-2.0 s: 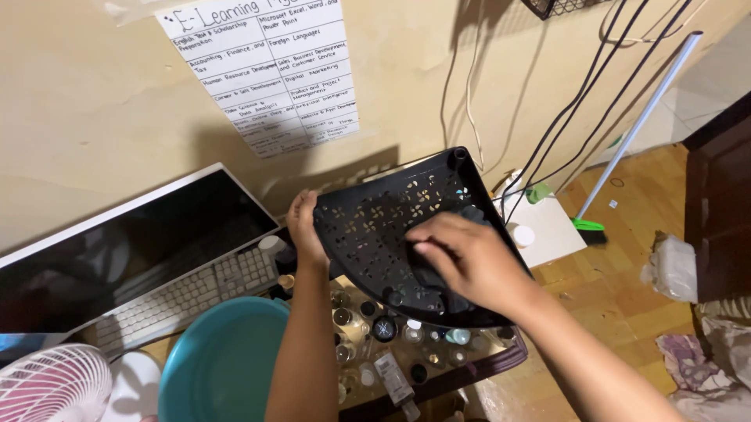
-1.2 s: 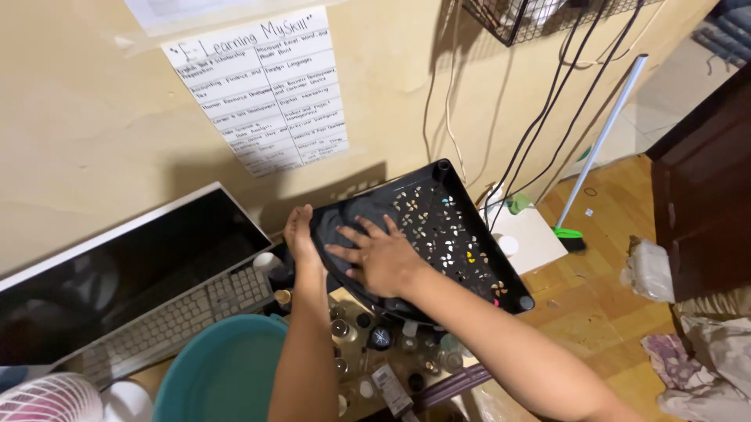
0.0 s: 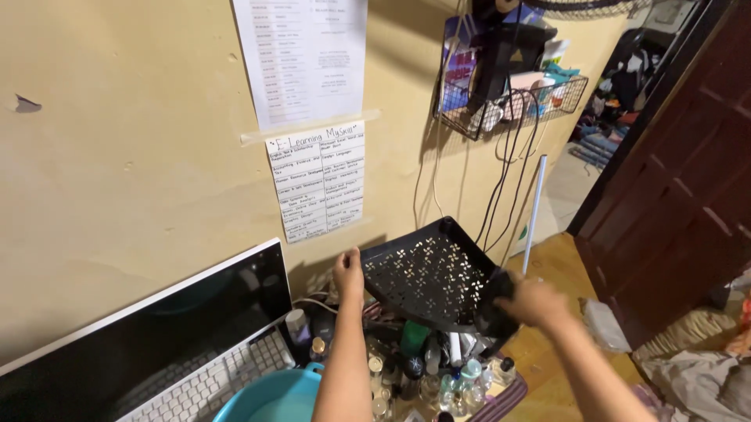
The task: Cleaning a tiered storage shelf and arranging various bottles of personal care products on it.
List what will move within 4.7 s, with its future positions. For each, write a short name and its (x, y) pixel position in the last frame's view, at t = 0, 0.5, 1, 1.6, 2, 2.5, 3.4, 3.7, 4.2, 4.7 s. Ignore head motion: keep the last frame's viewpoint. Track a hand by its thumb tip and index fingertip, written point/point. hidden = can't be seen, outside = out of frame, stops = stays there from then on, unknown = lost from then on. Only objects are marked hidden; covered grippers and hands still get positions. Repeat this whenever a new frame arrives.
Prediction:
dark gray cleaning cloth with yellow patch: (498, 302) (437, 238) (213, 414) outside outside outside outside stops
short clear bottle with silver cap: hidden hidden hidden hidden hidden hidden (378, 347) (378, 347) (384, 348) (428, 303)
left hand: (354, 248)/(358, 256) (345, 262)/(352, 251) (198, 396)/(195, 387) outside outside outside (367, 381)/(367, 374) (375, 373)/(371, 369) (368, 361)/(371, 350) (435, 334)/(426, 312)
right hand: (504, 294)/(511, 272) (452, 235)/(454, 212) outside/(250, 388) outside outside (295, 347)/(292, 346) (403, 379)/(382, 378) (405, 388)/(388, 377) (399, 381)/(396, 363) (431, 312)/(426, 282)

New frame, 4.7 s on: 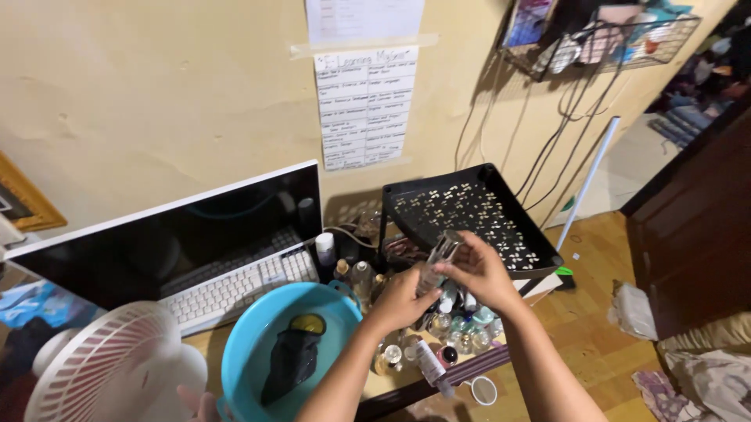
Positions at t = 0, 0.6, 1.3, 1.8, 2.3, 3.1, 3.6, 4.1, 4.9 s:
short clear bottle with silver cap: (438, 261) (541, 237) (533, 238) stops
dark blue bottle: hidden hidden hidden (419, 293) (466, 233) (442, 167) (448, 178) (450, 175) (450, 181)
lavender bottle with white cap: (326, 251) (326, 251) (326, 251) (326, 251) (326, 251) (326, 251) (324, 247) (317, 219) (424, 177)
left hand: (440, 292)/(435, 269) (471, 264)/(471, 246) (427, 252)/(424, 248) (407, 271)/(405, 269) (403, 253)/(403, 243) (367, 241)/(365, 236) (321, 252)/(319, 232) (327, 215)/(305, 195) (424, 196)/(417, 164)
right hand: (439, 270)/(439, 240) (528, 239)/(551, 229) (483, 276)/(484, 266) (417, 312)/(423, 286) (472, 238)/(480, 203) (440, 166)/(448, 126) (443, 183)/(499, 127) (431, 193)/(457, 179) (431, 208)/(462, 170)

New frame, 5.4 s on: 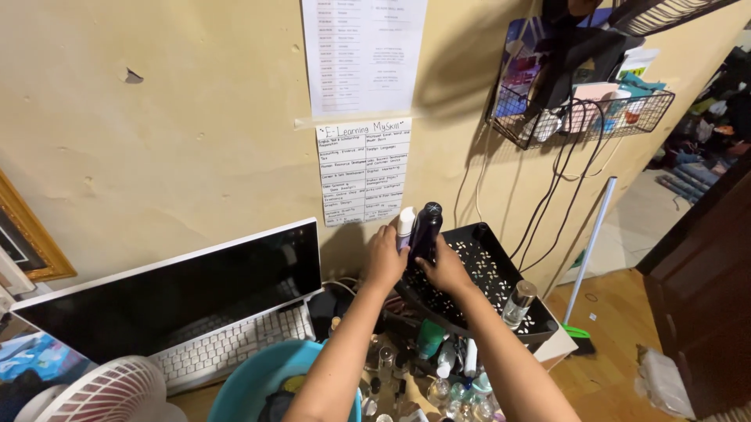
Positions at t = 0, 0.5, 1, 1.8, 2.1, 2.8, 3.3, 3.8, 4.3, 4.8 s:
dark blue bottle: (425, 233) (426, 239) (433, 228) (404, 253) (392, 250) stops
lavender bottle with white cap: (404, 231) (402, 232) (392, 236) (384, 232) stops
tall clear bottle with silver sprayer: (351, 337) (351, 337) (351, 337) (351, 337) (359, 339) (390, 293) (434, 237) (421, 225) stops
purple bottle with peach cap: hidden hidden hidden hidden hidden hidden hidden hidden (335, 315) (405, 282)
left hand: (408, 248)/(397, 229) (397, 255)/(389, 221) (398, 252)/(389, 226) (370, 264)/(374, 247) (377, 322)/(377, 303) (412, 296)/(405, 247) (381, 273)/(378, 257) (348, 304)/(344, 287) (351, 316)/(340, 310) (396, 278)/(384, 231)
right hand: (416, 260)/(429, 233) (415, 261)/(431, 230) (417, 252)/(444, 233) (408, 284)/(417, 250) (424, 274)/(442, 273) (395, 312)/(411, 278) (430, 251)/(445, 229) (436, 252)/(447, 227) (402, 317)/(396, 301) (405, 288)/(436, 264)

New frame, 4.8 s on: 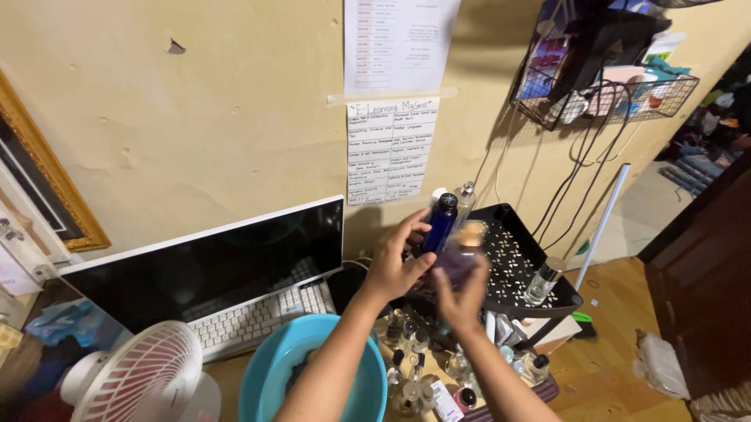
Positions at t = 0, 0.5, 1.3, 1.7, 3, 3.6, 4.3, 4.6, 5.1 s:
purple bottle with peach cap: (461, 254) (493, 227) (483, 202) stops
square perfume bottle with black label and gold cap: hidden hidden (393, 334) (399, 322) (464, 241) (464, 235) stops
tall clear cylindrical bottle with metallic cap: hidden hidden hidden (419, 341) (419, 341) (417, 336) (435, 243) (516, 229) (476, 219)
left hand: (438, 256)/(425, 211) (438, 260)/(420, 245) (408, 272)/(401, 262) (392, 325)/(395, 309) (436, 265)/(428, 250) (419, 325)/(422, 300) (447, 244)/(437, 213) (464, 260)/(453, 235) (454, 287)/(453, 256)
right hand: (437, 270)/(469, 247) (468, 234)/(486, 219) (479, 239)/(491, 222) (477, 271)/(482, 256) (454, 251)/(462, 246) (454, 249)/(487, 226) (438, 278)/(441, 257) (504, 239)/(521, 233) (466, 243)/(467, 231)

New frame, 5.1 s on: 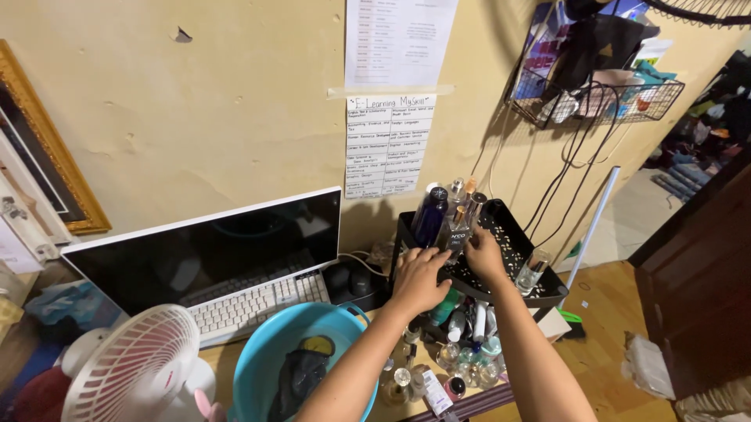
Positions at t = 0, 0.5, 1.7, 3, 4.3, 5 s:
teardrop perfume bottle with gold neck: (397, 383) (397, 383) (403, 362) (504, 222) (491, 216) (491, 216)
left hand: (449, 282)/(448, 251) (418, 285)/(414, 274) (404, 372)/(409, 367) (458, 271)/(453, 248) (441, 303)/(443, 296) (502, 276)/(494, 253)
right hand: (463, 239)/(465, 227) (468, 271)/(466, 260) (419, 363)/(407, 340) (489, 228)/(510, 220) (495, 309)/(493, 304) (511, 351)/(520, 332)

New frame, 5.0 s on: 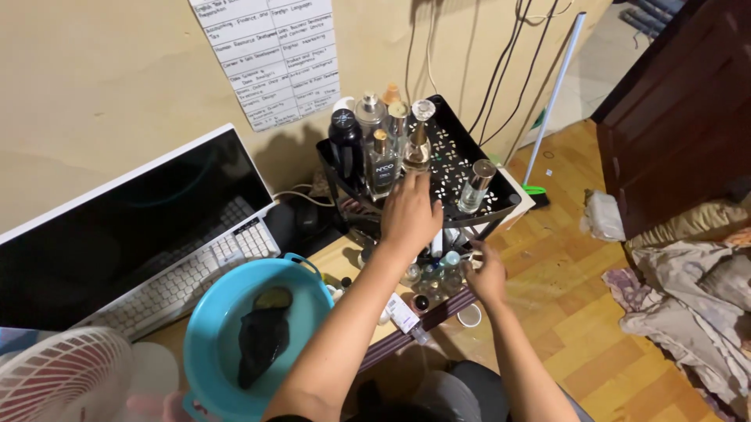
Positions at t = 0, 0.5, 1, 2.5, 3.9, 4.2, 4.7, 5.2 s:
teardrop perfume bottle with gold neck: (417, 142) (417, 142) (417, 142) (413, 119) (420, 111) stops
turquoise bottle with pale blue cap: (449, 264) (461, 263) (564, 153) (413, 148) stops
clear bottle with white label: (404, 316) (404, 316) (404, 316) (404, 316) (404, 316) (404, 316) (403, 314) (421, 294)
left hand: (439, 199)/(428, 173) (442, 196)/(412, 154) (438, 194)/(403, 149) (424, 200)/(407, 167) (443, 271)/(436, 276) (391, 275)/(390, 274) (365, 295)/(363, 291) (415, 307)/(410, 282)
right hand: (464, 262)/(472, 241) (460, 268)/(459, 247) (579, 160)/(590, 124) (421, 148)/(414, 122) (501, 281)/(510, 270) (466, 304)/(466, 294) (408, 341)/(418, 309) (418, 302)/(424, 287)

